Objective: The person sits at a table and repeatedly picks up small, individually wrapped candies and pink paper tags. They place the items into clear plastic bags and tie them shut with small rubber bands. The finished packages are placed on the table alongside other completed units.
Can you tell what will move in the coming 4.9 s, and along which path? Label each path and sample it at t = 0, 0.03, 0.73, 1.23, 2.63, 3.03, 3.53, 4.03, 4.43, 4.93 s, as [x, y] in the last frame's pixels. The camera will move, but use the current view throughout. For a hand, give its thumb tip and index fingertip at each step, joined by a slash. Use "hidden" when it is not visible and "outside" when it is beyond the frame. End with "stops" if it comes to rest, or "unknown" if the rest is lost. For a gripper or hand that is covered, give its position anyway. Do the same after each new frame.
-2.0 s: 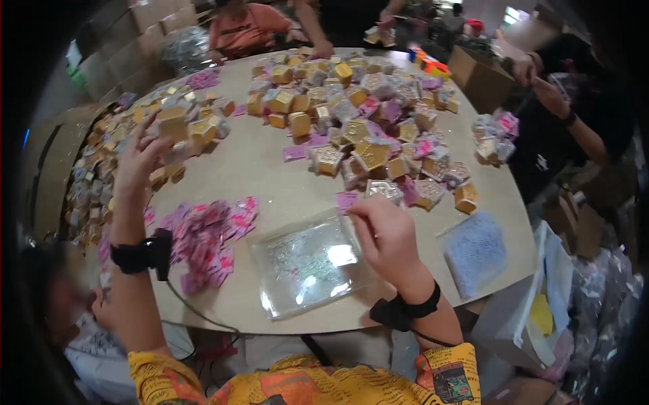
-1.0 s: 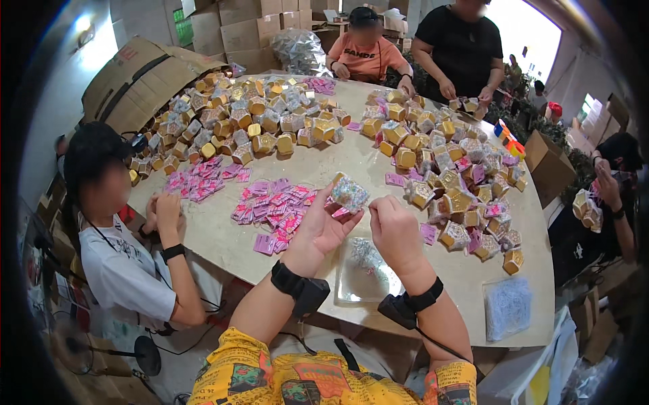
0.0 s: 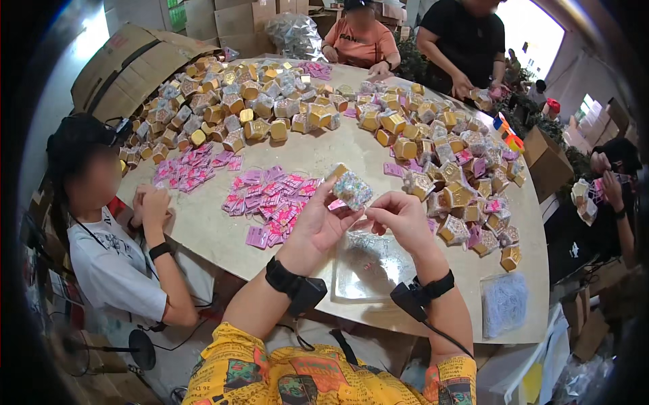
gold house-shaped ornament: [350, 188] [351, 188] [425, 170] [374, 160] stops
pink paper tag: hidden hidden hidden hidden [345, 228] [357, 237] [369, 245] [409, 227] hidden hidden
left hand: [331, 177]/[346, 181] [332, 178]/[347, 181] [348, 190]/[354, 191] [276, 249]/[268, 225] [339, 222]/[345, 218] [353, 234]/[359, 225] [374, 228]/[381, 230] [391, 232]/[393, 229] [396, 242]/[396, 236] [395, 243]/[397, 237]
right hand: [369, 209]/[369, 211] [370, 209]/[370, 211] [466, 162]/[462, 160] [378, 267]/[380, 259] [393, 246]/[391, 243] [393, 240]/[390, 230] [390, 242]/[392, 234] [402, 240]/[404, 236] [411, 235]/[412, 235] [414, 234]/[413, 231]

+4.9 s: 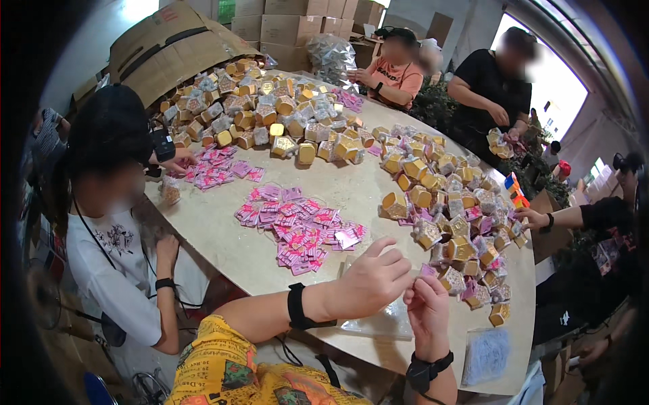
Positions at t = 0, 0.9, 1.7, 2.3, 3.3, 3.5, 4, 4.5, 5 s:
gold house-shaped ornament: hidden hidden [335, 145] [346, 215] [351, 227] [354, 229] [359, 239] [503, 200] hidden
left hand: [402, 287]/[404, 282] [412, 248]/[404, 250] [319, 137]/[320, 133] [339, 200]/[356, 202] [343, 204]/[356, 206] [346, 207]/[360, 209] [354, 217]/[366, 219] [349, 233]/[347, 219] [350, 233]/[351, 220]
right hand: [419, 281]/[418, 277] [419, 257]/[418, 246] [428, 253]/[427, 249] [382, 236]/[380, 233] [379, 250]/[377, 250] [382, 249]/[378, 251] [381, 255]/[382, 256] [501, 203]/[506, 197] [373, 301]/[374, 299]

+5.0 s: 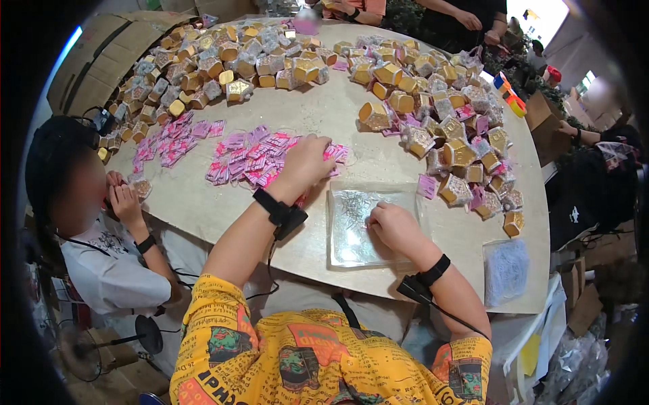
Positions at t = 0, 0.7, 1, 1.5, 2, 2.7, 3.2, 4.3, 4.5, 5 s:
pink paper tag: hidden [338, 170] [345, 176] [358, 180] [373, 188] [382, 182] [384, 182] hidden hidden [409, 216]
left hand: [329, 158]/[328, 144] [336, 167]/[342, 163] [342, 172]/[347, 168] [351, 174]/[356, 173] [367, 182]/[375, 183] [380, 183]/[385, 191] [375, 200]/[373, 194] [390, 202]/[391, 198] [392, 208]/[393, 203] [396, 197]/[395, 190]
right hand: [373, 226]/[374, 224] [392, 222]/[392, 221] [388, 226]/[385, 223] [408, 197]/[404, 194] [396, 201]/[397, 198] [392, 201]/[391, 197] [408, 195]/[405, 193] [410, 202]/[407, 200] [410, 204]/[405, 204] [413, 198]/[410, 199]

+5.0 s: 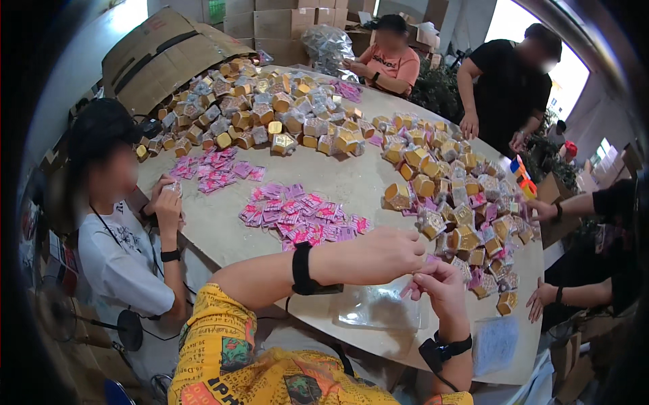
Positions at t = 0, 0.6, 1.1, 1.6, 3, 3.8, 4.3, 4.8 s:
gold house-shaped ornament: [349, 142] [349, 142] [353, 139] [366, 141] [352, 198] [360, 199] [362, 198] [365, 203]
left hand: [405, 272]/[405, 266] [416, 209]/[409, 208] [351, 142]/[354, 129] [356, 127]/[367, 135] [340, 179]/[358, 193] [347, 181]/[361, 192] [349, 183]/[364, 191] [353, 187]/[368, 196]
right hand: [418, 275]/[416, 275] [445, 239]/[446, 230] [437, 251]/[438, 246] [407, 197]/[407, 195] [370, 217]/[374, 218] [375, 218]/[378, 219] stops

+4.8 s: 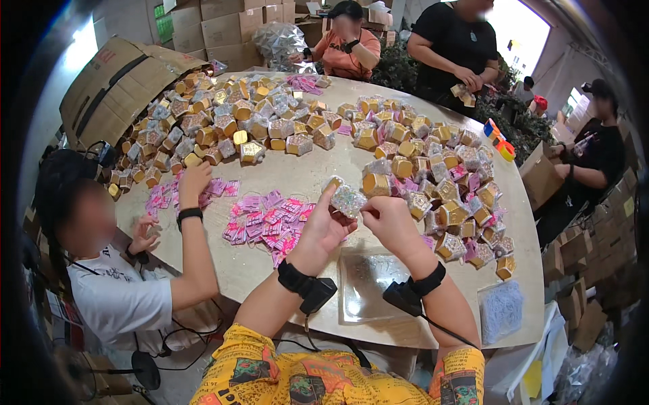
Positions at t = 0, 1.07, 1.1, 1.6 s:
left hand: [331, 185]/[348, 190] [292, 251]/[273, 217] [286, 255]/[265, 222] [203, 261]/[194, 243]
right hand: [364, 213]/[366, 209] [410, 103]/[419, 96] [391, 100]/[400, 92] [330, 120]/[347, 113]

